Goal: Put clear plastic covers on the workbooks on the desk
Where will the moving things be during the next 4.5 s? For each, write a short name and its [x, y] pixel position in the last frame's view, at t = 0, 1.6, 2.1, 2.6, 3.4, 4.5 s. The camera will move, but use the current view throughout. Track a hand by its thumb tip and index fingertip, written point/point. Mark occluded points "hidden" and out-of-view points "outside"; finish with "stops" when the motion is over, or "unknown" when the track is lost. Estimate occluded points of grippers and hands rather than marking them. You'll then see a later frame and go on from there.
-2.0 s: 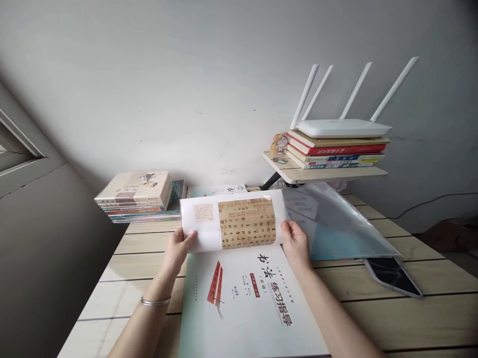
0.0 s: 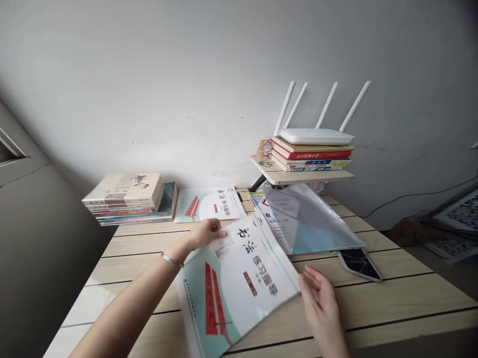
white and teal calligraphy workbook: [235, 278] [230, 251] [226, 250] [222, 251] stops
clear plastic book cover: [235, 278] [230, 251] [226, 250] [222, 251] stops
left hand: [226, 234]/[216, 234] [192, 225]/[199, 232] [191, 228]/[190, 231] unknown
right hand: [299, 274]/[300, 266] [243, 214]/[242, 213] [236, 215]/[237, 215] [235, 214]/[234, 217] [236, 214]/[234, 217] [236, 220]/[237, 214]

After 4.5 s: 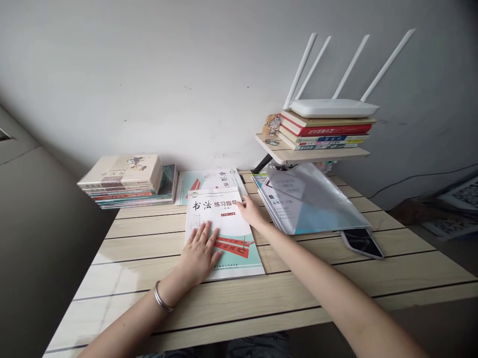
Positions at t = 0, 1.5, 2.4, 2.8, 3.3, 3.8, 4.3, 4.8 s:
white and teal calligraphy workbook: [221, 232] [223, 222] stops
clear plastic book cover: [221, 232] [223, 222] stops
left hand: [220, 250]/[218, 229] [225, 272]/[226, 240] [213, 216]/[208, 203] [208, 253]/[211, 233] [207, 255]/[210, 231] [207, 255]/[210, 231] [205, 255]/[207, 231] [189, 229]/[193, 221]
right hand: [237, 202]/[238, 196] [242, 198]/[244, 203] [241, 196]/[244, 199] [231, 203]/[230, 196] [188, 208]/[182, 198] [204, 206]/[204, 193] [198, 247]/[198, 222] [249, 212]/[251, 205]

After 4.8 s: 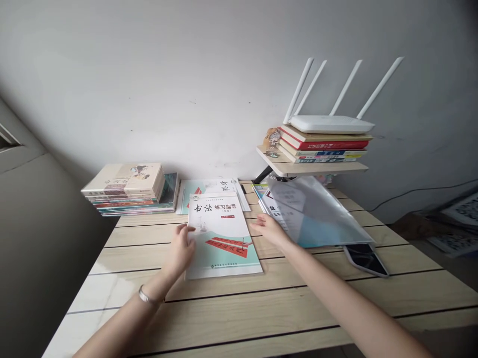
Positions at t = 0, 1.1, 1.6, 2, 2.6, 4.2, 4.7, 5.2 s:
white and teal calligraphy workbook: [221, 234] [218, 237] [219, 244] [207, 251] [203, 248] [221, 247] [232, 256] [230, 254]
clear plastic book cover: [221, 234] [218, 237] [221, 244] [211, 253] [210, 252] [209, 251] [227, 186] [218, 190]
left hand: [190, 240]/[195, 231] [189, 221]/[190, 220] [192, 223]/[193, 218] [242, 246]/[235, 239] [229, 236]/[233, 246] unknown
right hand: [250, 224]/[253, 217] [239, 220]/[241, 219] [244, 223]/[247, 222] [241, 229]/[238, 230] [233, 232]/[233, 230] [279, 225]/[282, 227] [233, 185]/[231, 187] [219, 183]/[213, 181]

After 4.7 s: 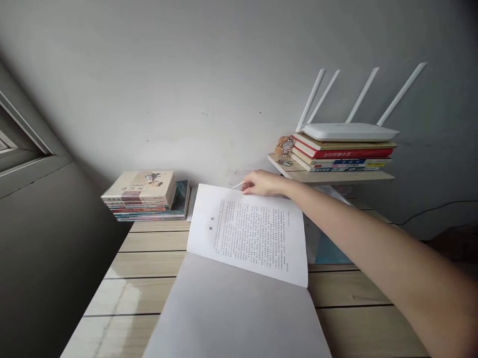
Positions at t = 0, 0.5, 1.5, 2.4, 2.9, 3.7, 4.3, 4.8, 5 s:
white and teal calligraphy workbook: [245, 266] [242, 264] [239, 261] [239, 262] [239, 260] [246, 292] [242, 286] stops
clear plastic book cover: [239, 193] [229, 197] [230, 201] hidden hidden [229, 232] [228, 222] [229, 212] [229, 212]
left hand: [220, 322]/[218, 302] [239, 329]/[252, 301] [204, 246]/[201, 238] [199, 232]/[191, 223] [185, 218]/[191, 226] [198, 224]/[191, 221] [201, 220]/[201, 211] [206, 235]/[203, 213] [206, 232]/[205, 215]
right hand: [245, 193]/[243, 194] [231, 190]/[224, 188] [252, 247]/[252, 232] [223, 202]/[226, 207] [231, 204]/[240, 212] [237, 245]/[241, 255] [237, 237]/[239, 245] [236, 233]/[239, 242] [234, 231]/[237, 239]

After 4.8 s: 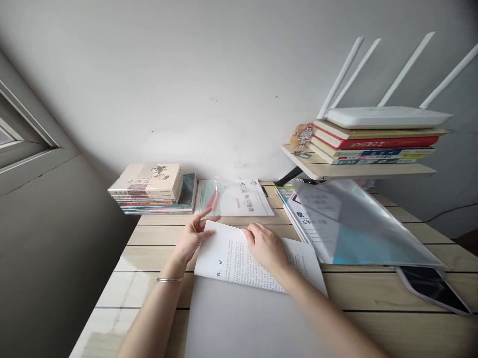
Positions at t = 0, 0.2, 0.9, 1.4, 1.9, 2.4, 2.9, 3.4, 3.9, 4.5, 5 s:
white and teal calligraphy workbook: [255, 283] [255, 284] [254, 276] [254, 272] [253, 271] [254, 274] [256, 279] [257, 287] [257, 289] [257, 289] [254, 283]
clear plastic book cover: [239, 207] [239, 207] [242, 203] [242, 201] [244, 197] [243, 199] [247, 204] [245, 215] [242, 230] [242, 230] [243, 212]
left hand: [215, 231]/[211, 208] [215, 229]/[213, 211] [211, 223]/[208, 211] [210, 221]/[207, 213] [207, 218]/[207, 217] [206, 217]/[205, 217] [211, 221]/[206, 216] [209, 226]/[206, 213] [208, 229]/[204, 224] [207, 230]/[203, 229] [209, 219]/[209, 221]
right hand: [247, 229]/[249, 238] [244, 227]/[247, 236] [288, 214]/[289, 211] [294, 221]/[290, 213] [291, 221]/[290, 221] [289, 226]/[289, 225] [290, 229]/[301, 220] [250, 239]/[255, 244] [250, 243]/[256, 252] [250, 241]/[258, 252] [251, 234]/[257, 244]

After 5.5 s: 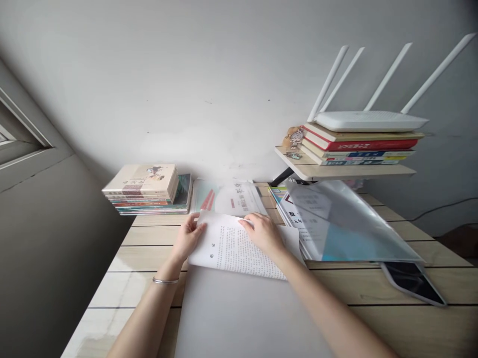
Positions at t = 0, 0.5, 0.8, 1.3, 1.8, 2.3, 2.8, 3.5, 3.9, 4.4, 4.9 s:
clear plastic book cover: [235, 201] [237, 200] [236, 200] [236, 197] [240, 199] [238, 201] [237, 202] [236, 210] [235, 220] [235, 209] [236, 208]
left hand: [208, 223]/[205, 217] [205, 222]/[204, 218] [206, 221]/[204, 218] [204, 220]/[201, 225] [204, 221]/[200, 227] [205, 222]/[200, 229] [204, 223]/[200, 229] [205, 224]/[202, 223] [203, 225]/[202, 226] [204, 223]/[199, 228] [204, 223]/[198, 229]
right hand: [242, 220]/[245, 228] [271, 223]/[276, 225] [274, 222]/[285, 221] [280, 219]/[290, 218] [286, 206]/[284, 199] [229, 195]/[223, 197] [225, 185]/[226, 176] [228, 213]/[218, 210] [230, 230]/[226, 223] [224, 208]/[221, 206] [225, 212]/[225, 210]

